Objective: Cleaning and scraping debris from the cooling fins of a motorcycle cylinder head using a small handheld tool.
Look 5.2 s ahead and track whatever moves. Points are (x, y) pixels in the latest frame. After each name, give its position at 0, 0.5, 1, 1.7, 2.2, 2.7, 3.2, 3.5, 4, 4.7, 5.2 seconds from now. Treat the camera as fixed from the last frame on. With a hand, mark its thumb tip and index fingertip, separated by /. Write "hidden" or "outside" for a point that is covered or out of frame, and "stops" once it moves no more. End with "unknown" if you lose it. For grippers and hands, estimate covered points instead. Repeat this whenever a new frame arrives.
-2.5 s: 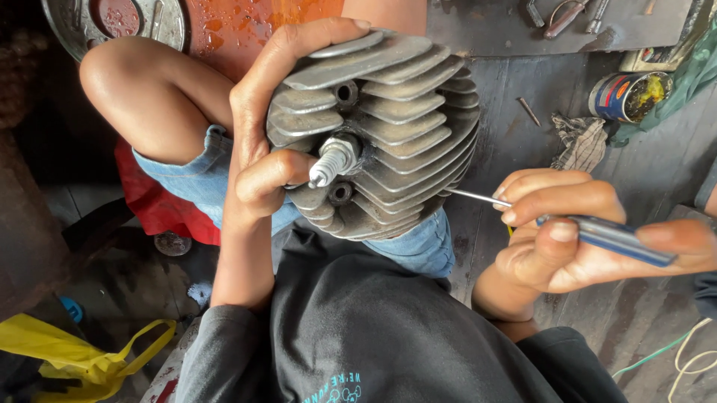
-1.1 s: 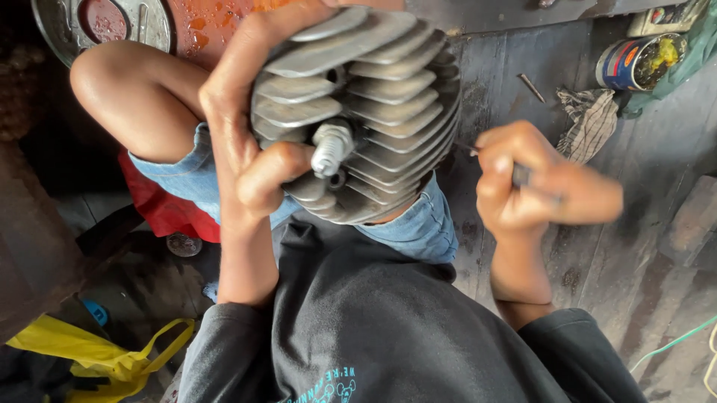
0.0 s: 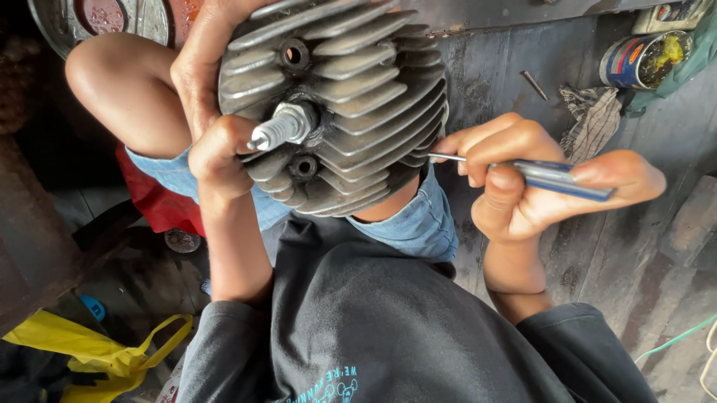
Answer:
blue-handled flat screwdriver: (521, 172) (563, 154) (529, 175) (544, 153) (511, 189) (520, 187) (547, 192) (554, 191) (551, 173) (560, 180) (522, 196)
left hand: (265, 140)/(283, 1) (272, 155)/(292, 2) (279, 164)/(306, 3) (253, 143)/(290, 6) (270, 154)/(298, 5) (280, 168)/(317, 10) (272, 159)/(296, 10) (273, 164)/(301, 8) (272, 163)/(301, 6) (264, 160)/(301, 8) (276, 174)/(307, 13)
right hand: (510, 186)/(551, 172) (560, 141)/(578, 150) (510, 157)/(481, 172) (547, 130)/(582, 154) (503, 189)/(475, 191) (486, 161)/(475, 191) (571, 195)/(534, 185) (592, 178)/(587, 173) (596, 154)/(598, 158) (577, 162)/(568, 159) (509, 165)/(481, 194)

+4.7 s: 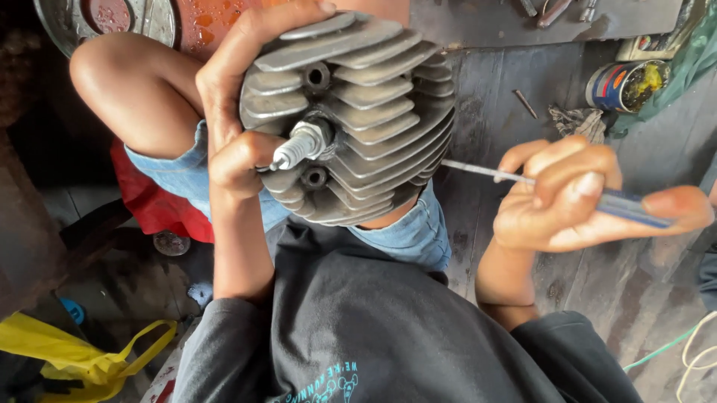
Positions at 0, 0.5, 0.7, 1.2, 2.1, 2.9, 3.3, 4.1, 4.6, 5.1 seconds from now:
blue-handled flat screwdriver: (560, 190) (525, 203) (504, 196) (564, 171) (545, 234) (523, 162) (599, 202) (579, 207) (579, 204) (578, 195)
left hand: (288, 159)/(331, 20) (301, 173)/(338, 25) (301, 166)/(339, 25) (297, 168)/(328, 19) (315, 174)/(352, 28) (297, 164)/(333, 23) (313, 180)/(333, 34) (312, 184)/(334, 34) (309, 188)/(334, 37) (320, 184)/(330, 45)
right hand: (577, 173)/(568, 170) (514, 174)/(486, 201) (486, 161)/(480, 189) (564, 178)/(674, 152) (527, 216)/(505, 215) (504, 150)/(499, 154) (576, 160)/(636, 159) (583, 206)/(690, 199) (604, 214)/(706, 190) (596, 193)/(682, 168)

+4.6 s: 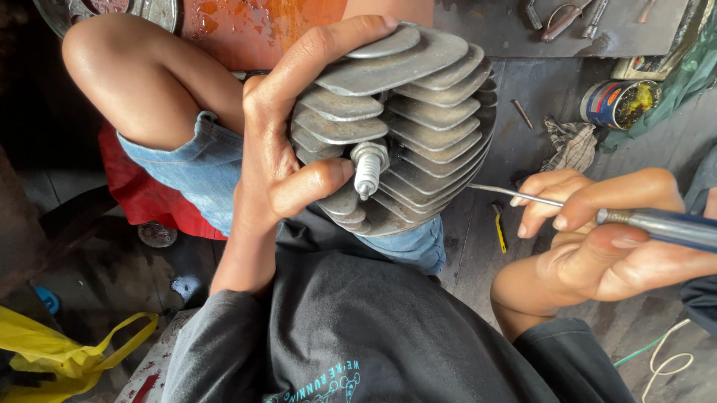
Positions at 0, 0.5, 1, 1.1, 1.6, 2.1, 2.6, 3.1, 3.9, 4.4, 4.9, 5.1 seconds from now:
blue-handled flat screwdriver: (603, 216) (605, 207) (579, 212) (560, 210) (592, 248) (607, 232) (569, 213) (574, 226) (580, 224) (593, 225) (587, 229) (597, 244)
left hand: (347, 187)/(385, 30) (356, 183)/(380, 39) (357, 176)/(371, 31) (353, 175)/(369, 29) (349, 173)/(375, 24) (355, 176)/(375, 28) (356, 175)/(375, 27) (343, 177)/(368, 26) (341, 178)/(367, 27) (357, 185)/(383, 36) (340, 166)/(379, 25) (353, 175)/(389, 27)
right hand: (625, 226)/outside (621, 206)/(716, 188) (576, 192)/(657, 178) (557, 186)/(642, 175) (560, 236)/(603, 228) (586, 219)/(655, 210) (563, 191)/(654, 176) (554, 214)/(616, 204) (562, 201)/(607, 199) (588, 203)/(637, 196) (565, 195)/(599, 221) (582, 223)/(636, 241)

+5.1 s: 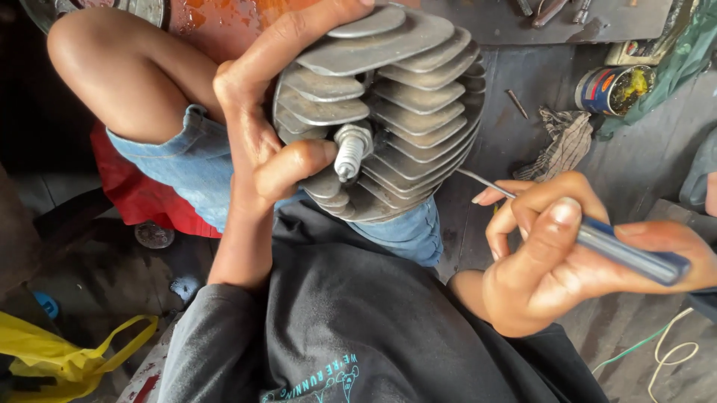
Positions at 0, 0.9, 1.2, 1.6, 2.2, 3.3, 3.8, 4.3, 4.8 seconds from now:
finned metal cylinder head with spark plug: (379, 112) (381, 113) (380, 114) (378, 110) (383, 110) (377, 113) (391, 112) (386, 112) (393, 118)
blue-handled flat screwdriver: (578, 227) (599, 207) (600, 211) (553, 190) (571, 200) (573, 227) (606, 223) (551, 191) (597, 208)
left hand: (333, 164)/(364, 14) (342, 160)/(367, 13) (345, 169)/(369, 16) (339, 157)/(364, 13) (351, 163)/(363, 14) (344, 166)/(361, 15) (347, 163)/(369, 15) (347, 157)/(366, 12) (360, 175)/(381, 21)
right hand: (564, 208)/(614, 221) (569, 169)/(634, 167) (554, 175)/(626, 173) (539, 165)/(574, 179) (557, 175)/(642, 170) (551, 188)/(625, 198) (562, 170)/(634, 175) (536, 165)/(592, 176) (584, 185)/(660, 180)

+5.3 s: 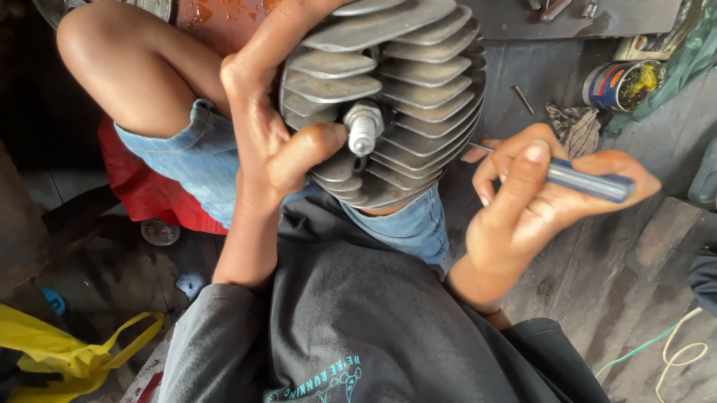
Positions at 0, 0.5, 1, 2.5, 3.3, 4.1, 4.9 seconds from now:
blue-handled flat screwdriver: (551, 170) (612, 221) (609, 202) (548, 185) (583, 221) (568, 223) (550, 240)
left hand: (341, 142)/(351, 3) (330, 154)/(339, 6) (349, 163)/(366, 10) (345, 157)/(358, 8) (334, 166)/(366, 14) (317, 137)/(314, 15) (327, 141)/(316, 12)
right hand: (541, 150)/(581, 161) (590, 173)/(653, 175) (602, 178)/(664, 174) (530, 169)/(577, 178) (580, 195)/(668, 203) (543, 190)/(581, 200) (540, 215)/(542, 234)

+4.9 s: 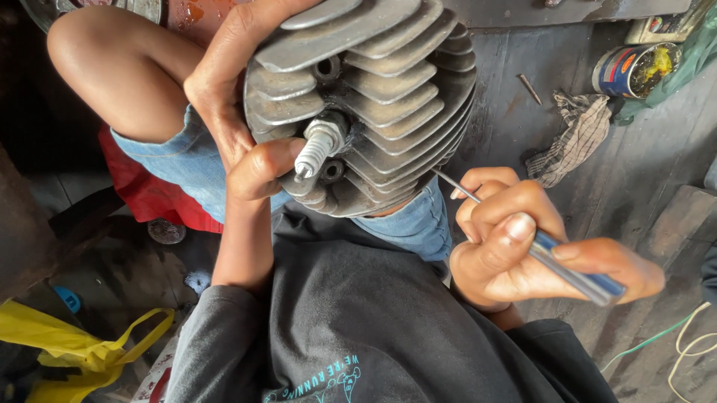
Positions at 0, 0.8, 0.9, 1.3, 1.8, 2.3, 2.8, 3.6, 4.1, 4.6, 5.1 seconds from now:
finned metal cylinder head with spark plug: (360, 105) (356, 108) (351, 107) (367, 97) (462, 81) (487, 77) (456, 80) (524, 90) (499, 148) (360, 114) (356, 71)
blue-handled flat screwdriver: (533, 242) (495, 219) (520, 183) (555, 160) (625, 189) (597, 179) (577, 169) (606, 187) (611, 182) (629, 208) (604, 215)
left hand: (304, 141)/(286, 7) (303, 151)/(295, 5) (299, 154)/(297, 12) (318, 141)/outside unknown
right hand: (523, 216)/(526, 236) (480, 187)/(523, 216) (498, 173)/(542, 202) (561, 141)/(590, 158) (630, 174)/(661, 186) (601, 167)/(626, 181) (574, 157)/(600, 171) (639, 193)/(631, 187) (616, 176)/(672, 194) (676, 246)/outside (603, 217)/(714, 246)

